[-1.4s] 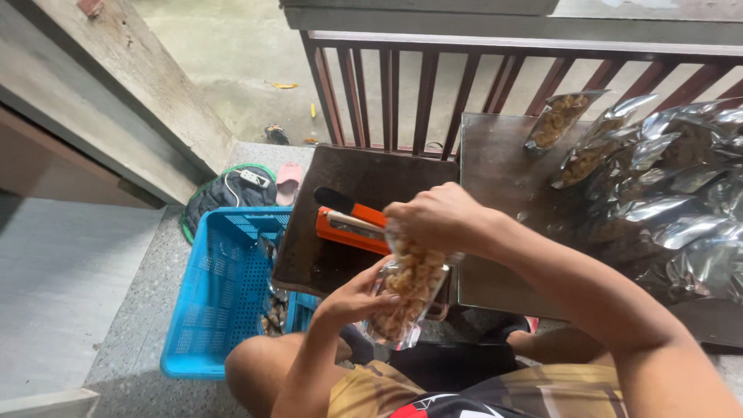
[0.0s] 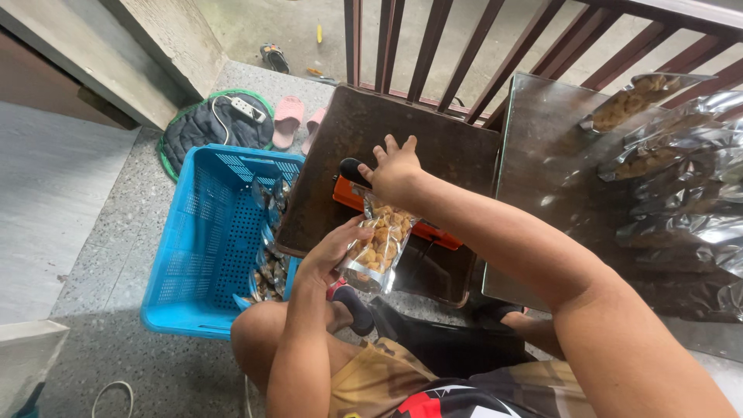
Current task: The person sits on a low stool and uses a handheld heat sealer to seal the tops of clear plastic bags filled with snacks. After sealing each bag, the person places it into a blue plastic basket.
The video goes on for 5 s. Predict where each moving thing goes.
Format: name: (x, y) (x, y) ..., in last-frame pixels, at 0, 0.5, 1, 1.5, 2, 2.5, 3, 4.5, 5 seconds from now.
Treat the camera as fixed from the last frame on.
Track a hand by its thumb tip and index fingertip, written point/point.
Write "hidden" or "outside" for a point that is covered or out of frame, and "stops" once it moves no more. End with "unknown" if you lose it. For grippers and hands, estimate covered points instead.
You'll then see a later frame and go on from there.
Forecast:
clear foil snack bag: (378, 244) (379, 245) (364, 260) (351, 281) (230, 220) (272, 210) hidden hidden hidden
clear foil snack bag: (634, 101) (634, 101) (634, 101) (634, 101) (634, 101) (634, 101) (634, 101) (365, 229) (372, 235)
orange heat sealer: (392, 211) (394, 213) (401, 212) (393, 180) (393, 180) (393, 180) (393, 180) (411, 200) (404, 202)
left hand: (371, 228)/(378, 223) (370, 231)/(377, 222) (348, 259)/(360, 234) (329, 301)/(330, 230) (225, 213)/(208, 198) (252, 206)/(245, 207) (222, 178)/(230, 192) (362, 229)/(370, 228) (372, 218)/(388, 219)
right hand: (384, 207)/(358, 169) (391, 210)/(357, 169) (402, 199)/(367, 167) (361, 228)/(348, 221) (235, 196)/(203, 185) (293, 192)/(277, 179) (555, 105)/(554, 89) (400, 180)/(375, 149) (390, 196)/(367, 161)

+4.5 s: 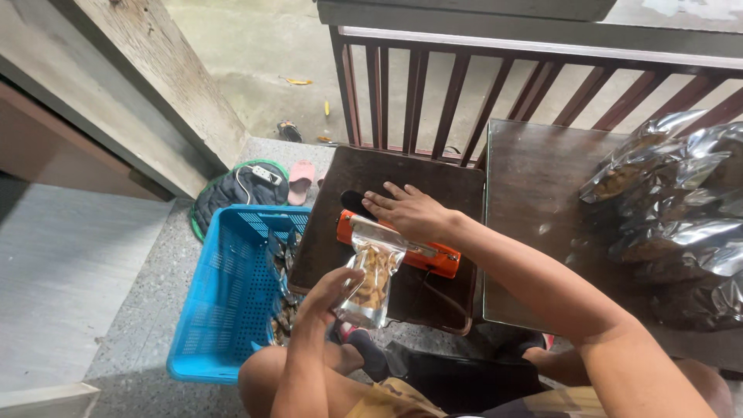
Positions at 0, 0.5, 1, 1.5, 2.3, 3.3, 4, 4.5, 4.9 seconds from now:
clear foil snack bag: (371, 274) (378, 280) (377, 288) (376, 282) (366, 283) (283, 286) hidden hidden hidden
clear foil snack bag: (628, 166) (628, 166) (628, 166) (628, 166) (628, 166) (628, 166) (626, 150) (454, 283) (363, 285)
left hand: (358, 271)/(367, 270) (365, 260)/(382, 261) (365, 260)/(382, 255) (361, 262)/(377, 257) (327, 304)/(330, 247) (263, 268)/(250, 273) (363, 201)/(360, 217) (448, 295)/(453, 250) (356, 277)/(368, 269)
right hand: (388, 224)/(364, 199) (381, 239)/(360, 210) (377, 241)/(361, 213) (388, 239)/(358, 209) (364, 252)/(353, 249) (310, 244)/(292, 226) (626, 165)/(636, 168) (486, 243)/(468, 238) (408, 221)/(378, 194)

